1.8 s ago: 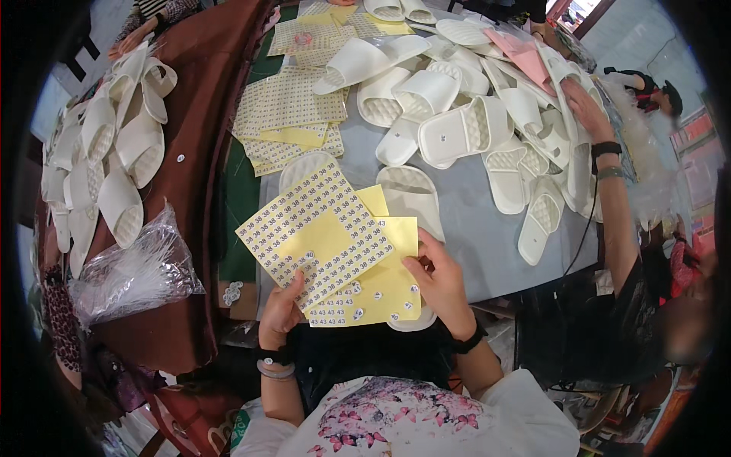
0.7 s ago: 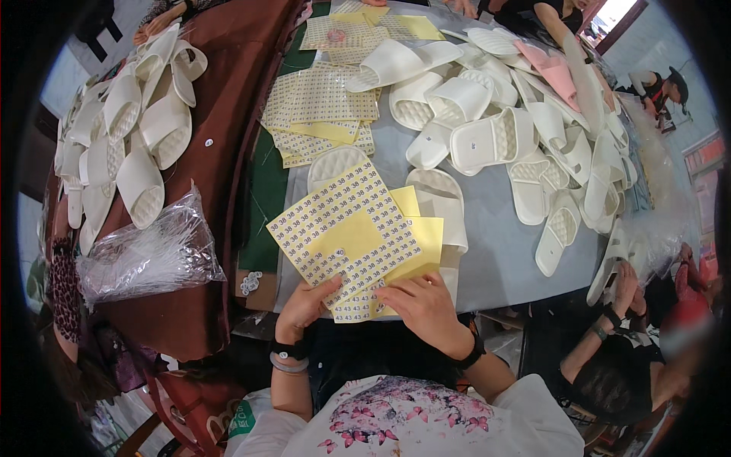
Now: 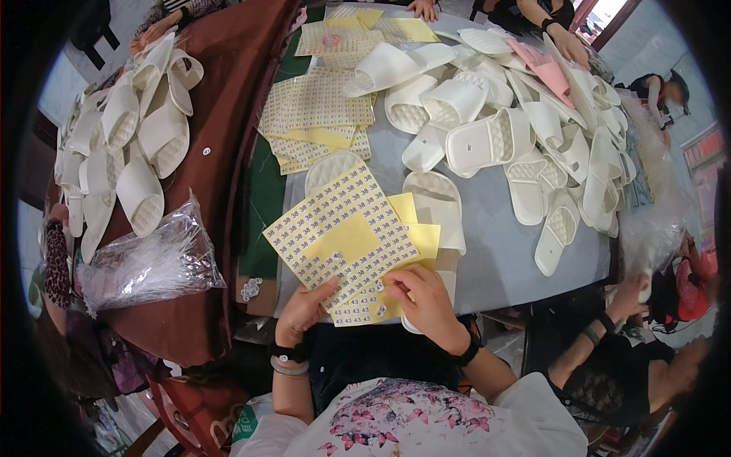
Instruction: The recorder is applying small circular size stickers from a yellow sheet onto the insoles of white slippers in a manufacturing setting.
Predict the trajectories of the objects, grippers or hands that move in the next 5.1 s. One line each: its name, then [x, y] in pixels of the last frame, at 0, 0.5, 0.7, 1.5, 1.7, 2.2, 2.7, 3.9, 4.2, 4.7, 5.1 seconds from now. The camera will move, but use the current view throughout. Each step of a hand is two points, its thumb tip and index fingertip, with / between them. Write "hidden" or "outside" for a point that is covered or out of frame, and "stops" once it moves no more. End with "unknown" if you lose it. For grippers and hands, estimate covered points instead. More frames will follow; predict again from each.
yellow size sticker sheets: [352, 242] [350, 242] [350, 242] [351, 244] [350, 245] [350, 244] [350, 243] [352, 246] [352, 246] [320, 265] [400, 260]
left hand: [333, 282]/[339, 272] [331, 279]/[339, 270] [330, 279]/[339, 270] [332, 281]/[340, 271] [332, 280]/[339, 271] [333, 280]/[339, 270] [333, 280]/[341, 270] [330, 281]/[335, 268] [329, 282]/[336, 270] [307, 312]/[311, 294] [370, 329]/[388, 299]
right hand: [391, 290]/[394, 282] [386, 286]/[392, 282] [391, 285]/[396, 280] [392, 313]/[391, 306] [389, 313]/[385, 304] [398, 314]/[396, 310] [408, 307]/[410, 304] [460, 274]/[461, 274] [449, 276]/[456, 270] [456, 276]/[460, 268] [302, 311]/[296, 298]

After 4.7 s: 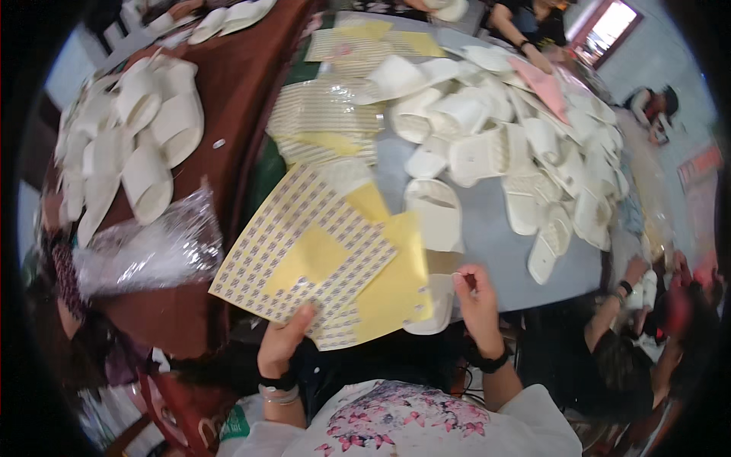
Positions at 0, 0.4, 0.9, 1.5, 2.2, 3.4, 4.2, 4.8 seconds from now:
yellow size sticker sheets: [323, 263] [410, 255] [362, 243] [347, 234] [362, 248] [364, 251] [362, 251] [355, 259]
left hand: [308, 308]/[313, 292] [379, 320]/[394, 293] [343, 305]/[365, 291] [330, 285]/[336, 264] [346, 285]/[348, 274] [352, 287]/[356, 281] [351, 289]/[353, 281] [332, 297]/[331, 284]
right hand: [454, 280]/[458, 273] [304, 307]/[299, 294] [252, 278]/[255, 274] [416, 270]/[400, 252] [441, 287]/[451, 260] [388, 305]/[394, 299] [388, 306]/[392, 301] [470, 292]/[477, 291]

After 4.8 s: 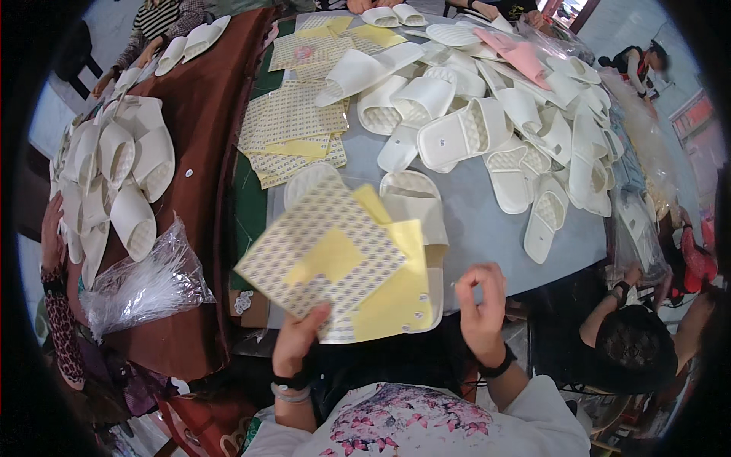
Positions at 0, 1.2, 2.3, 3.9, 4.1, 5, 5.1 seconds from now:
yellow size sticker sheets: [338, 263] [286, 265] [342, 275] [157, 340] [159, 345] [341, 275] [338, 278]
left hand: [319, 304]/[319, 291] [280, 309]/[277, 293] [331, 317]/[333, 304] [177, 378]/[168, 367] [182, 378]/[171, 367] [327, 315]/[331, 307] [326, 315]/[328, 305]
right hand: [456, 285]/[463, 283] [423, 265]/[425, 261] [406, 290]/[404, 278] [258, 296]/[258, 293] [252, 301]/[250, 298] [417, 285]/[423, 281] [410, 284]/[415, 279]

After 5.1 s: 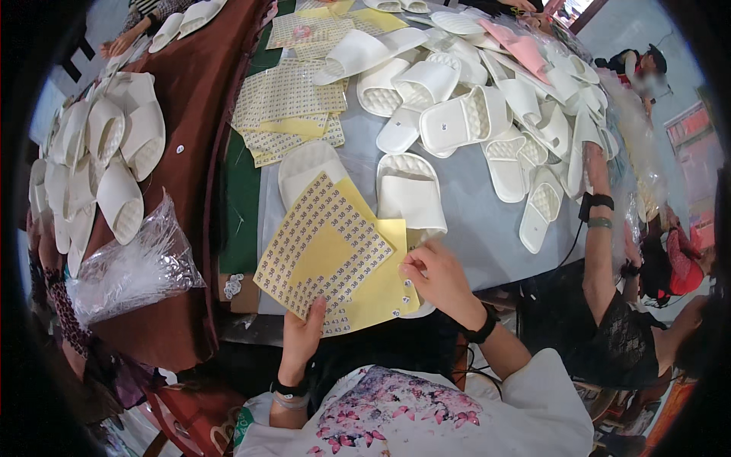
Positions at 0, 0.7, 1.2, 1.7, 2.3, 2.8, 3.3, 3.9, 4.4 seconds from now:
yellow size sticker sheets: [333, 262] [276, 261] [185, 282] [237, 253] [266, 227] [310, 219] [310, 221] [316, 228] [334, 219]
white slipper: [308, 169] [308, 169] [322, 218] [321, 192] [408, 250] [571, 200] [568, 106] [563, 98] [563, 98]
white slipper: [412, 214] [412, 214] [393, 207] [381, 197] [449, 254] [579, 215] [587, 132] hidden hidden
left hand: [321, 301]/[323, 290] [269, 307]/[259, 292] [197, 330]/[185, 313] [238, 305]/[229, 286] [248, 298]/[251, 278] [300, 265]/[295, 252] [301, 267]/[300, 247] [308, 266]/[308, 249] [321, 261]/[327, 245]
right hand: [407, 269]/[412, 265] [421, 260]/[418, 253] [338, 243]/[343, 206] [325, 222]/[334, 199] [378, 271]/[393, 245] [513, 227]/[521, 221] [553, 114]/[561, 107] [533, 130]/[539, 118] [366, 130]/[354, 108]

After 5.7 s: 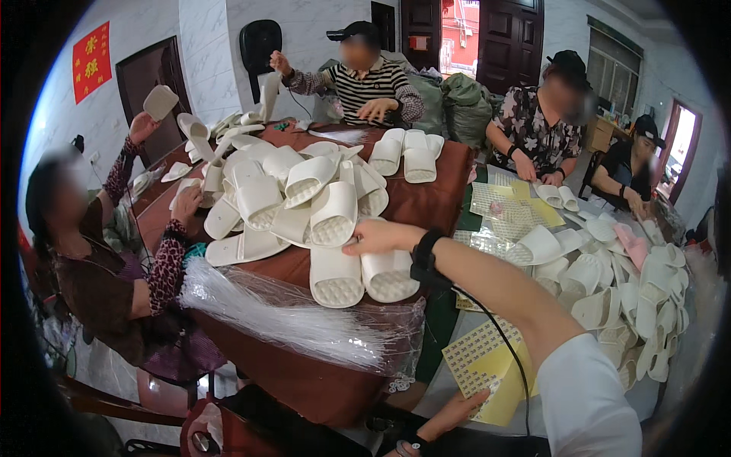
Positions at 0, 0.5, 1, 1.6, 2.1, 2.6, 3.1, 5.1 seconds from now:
yellow size sticker sheets: [491, 368] [497, 363] [480, 365] [477, 360] [479, 373] [504, 397] [498, 396] [502, 386]
white slipper: [336, 272] [415, 218] [588, 346] [562, 335] stops
white slipper: [387, 270] [484, 256] [613, 305] [579, 377] [572, 380] [587, 364] stops
left hand: [485, 392]/[491, 392] [481, 391]/[486, 386] [472, 394]/[473, 381] [465, 389]/[462, 372] [465, 394]/[464, 382] [483, 411]/[480, 400] stops
right hand: [347, 253]/[346, 240] [454, 196]/[438, 212] [634, 321]/[617, 319] [575, 384]/[563, 380] [533, 440]/[554, 411] [557, 414]/[561, 408] [557, 413]/[561, 409] [548, 413]/[553, 411]

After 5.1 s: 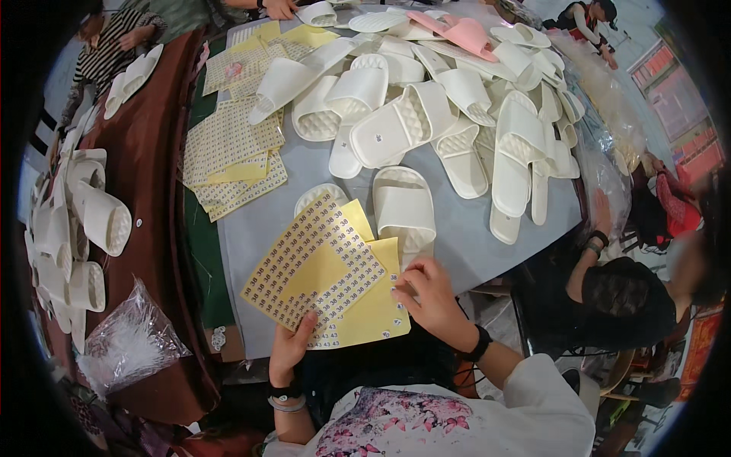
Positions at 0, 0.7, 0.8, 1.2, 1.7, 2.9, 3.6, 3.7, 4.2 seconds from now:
yellow size sticker sheets: [326, 274] [298, 280] [292, 278] [270, 273] [244, 269] [256, 266] [260, 270] [262, 268] [282, 266]
white slipper: [318, 198] [318, 198] [318, 198] [318, 198] [338, 251] [508, 161] [509, 154] stops
white slipper: [404, 219] [404, 219] [404, 219] [404, 219] [406, 221] [547, 161] [537, 157] stops
left hand: [312, 315]/[312, 305] [285, 317]/[280, 304] [283, 316]/[278, 302] [267, 313]/[260, 296] [255, 312]/[253, 296] [264, 318]/[263, 299] [267, 313]/[260, 293] [264, 309]/[257, 289] [278, 306]/[279, 289]
right hand: [402, 288]/[408, 284] [416, 276]/[421, 269] [417, 273]/[421, 266] [424, 257]/[423, 252] [350, 274]/[358, 248] [510, 148]/[512, 145] [415, 247]/[423, 218] [397, 261]/[404, 230] [393, 261]/[391, 227]

